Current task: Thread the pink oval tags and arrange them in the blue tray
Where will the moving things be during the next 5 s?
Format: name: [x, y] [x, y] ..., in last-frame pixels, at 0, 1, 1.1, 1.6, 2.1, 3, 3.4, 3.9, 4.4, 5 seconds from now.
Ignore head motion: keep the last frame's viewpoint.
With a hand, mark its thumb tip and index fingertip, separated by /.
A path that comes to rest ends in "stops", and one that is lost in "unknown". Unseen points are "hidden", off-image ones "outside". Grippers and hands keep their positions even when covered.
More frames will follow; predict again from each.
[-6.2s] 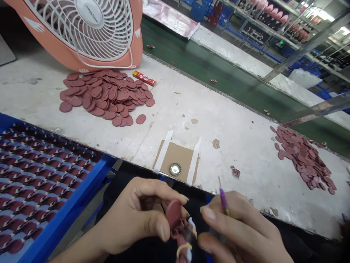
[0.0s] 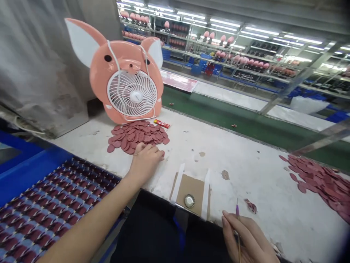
wooden stick with purple needle tip: [239, 243] [237, 244] [234, 243] [220, 247] [241, 226] [253, 248] [269, 240] [240, 218] [251, 244] [262, 236]
pink oval tag: [162, 157] [192, 224] [190, 223] [191, 228] [172, 208] [191, 216] [186, 213] [182, 210] [185, 212] [184, 213]
left hand: [164, 154]/[163, 157] [190, 222]/[191, 228] [188, 218]/[188, 227] [192, 233]/[194, 222] [173, 201]/[174, 202] [192, 215]/[194, 211] [186, 213]/[188, 208] [182, 210]/[183, 205] [185, 211]/[188, 207] [184, 211]/[186, 207]
right hand: [227, 217]/[225, 217] [210, 217]/[206, 206] [208, 217]/[206, 205] [195, 231]/[197, 226] [206, 206]/[198, 202] [228, 239]/[207, 233] [225, 219]/[208, 215] [205, 202]/[196, 202] [221, 230]/[204, 226] [219, 216]/[203, 215]

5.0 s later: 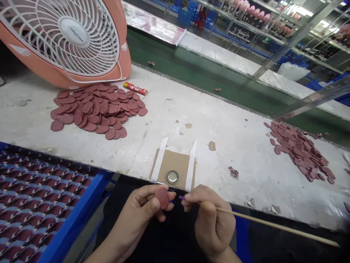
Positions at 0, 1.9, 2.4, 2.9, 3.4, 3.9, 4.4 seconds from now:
wooden stick with purple needle tip: [252, 218] [251, 97] [255, 98] [271, 209] [239, 227] [235, 229] [230, 230]
pink oval tag: [162, 198] hidden hidden hidden [184, 205] [184, 202] [181, 202]
small maroon and white figurine: [151, 64] [151, 64] [299, 65] [200, 192] [189, 200] [185, 200] [186, 202]
right hand: [203, 199]/[184, 198] [244, 87]/[248, 87] [249, 86]/[251, 87] [221, 189]/[216, 177] [198, 207]/[196, 199] [193, 205]/[190, 198] [191, 207]/[186, 200]

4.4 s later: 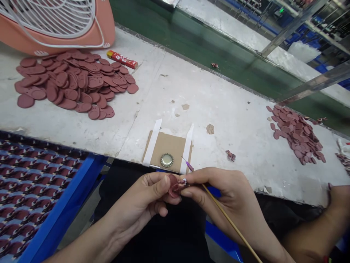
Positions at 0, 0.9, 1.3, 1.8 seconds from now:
wooden stick with purple needle tip: [224, 213] [216, 220] [214, 223] [212, 224]
pink oval tag: [173, 186] [171, 190] [171, 192] [169, 193]
small maroon and white figurine: [181, 184] [177, 192] [176, 194] [174, 195]
left hand: [174, 177]/[180, 187] [174, 183]/[177, 189] [175, 185]/[179, 192] [172, 186]/[176, 193]
right hand: [183, 190]/[178, 184] [182, 195]/[179, 195] [182, 197]/[178, 200] [179, 198]/[174, 199]

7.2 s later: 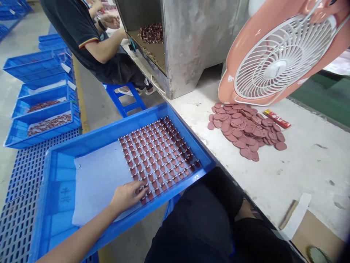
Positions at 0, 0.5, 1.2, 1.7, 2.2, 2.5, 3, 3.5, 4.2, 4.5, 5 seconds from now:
pink oval tag: hidden hidden hidden hidden [286, 152] [286, 152] [297, 154] outside [305, 231] [318, 243] outside
left hand: [145, 191]/[144, 186] [145, 188]/[141, 188] [247, 147]/[246, 142] [266, 139]/[260, 121] [288, 164]/[285, 150] [272, 154]/[265, 142] [307, 159]/[292, 156] outside [306, 217]/[304, 218] [339, 243]/[310, 227] outside

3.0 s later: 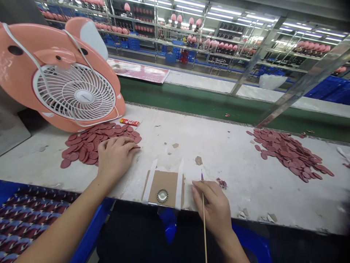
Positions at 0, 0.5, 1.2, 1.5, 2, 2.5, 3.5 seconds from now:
wooden stick with purple needle tip: [204, 219] [190, 228] [204, 193] [194, 196] [195, 228] [198, 221] [203, 217]
pink oval tag: [136, 148] [167, 203] [133, 203] [134, 206] [147, 215] stops
left hand: [138, 148]/[138, 149] [165, 204]/[163, 187] [126, 196]/[138, 191] [132, 199]/[142, 193] [144, 213]/[154, 204] [143, 215]/[154, 205] [146, 212]/[153, 203]
right hand: [198, 190]/[193, 185] [176, 206]/[171, 203] [179, 192]/[169, 194] [171, 195]/[163, 199] [174, 228]/[160, 225] [166, 222]/[152, 226] [175, 215]/[161, 217]

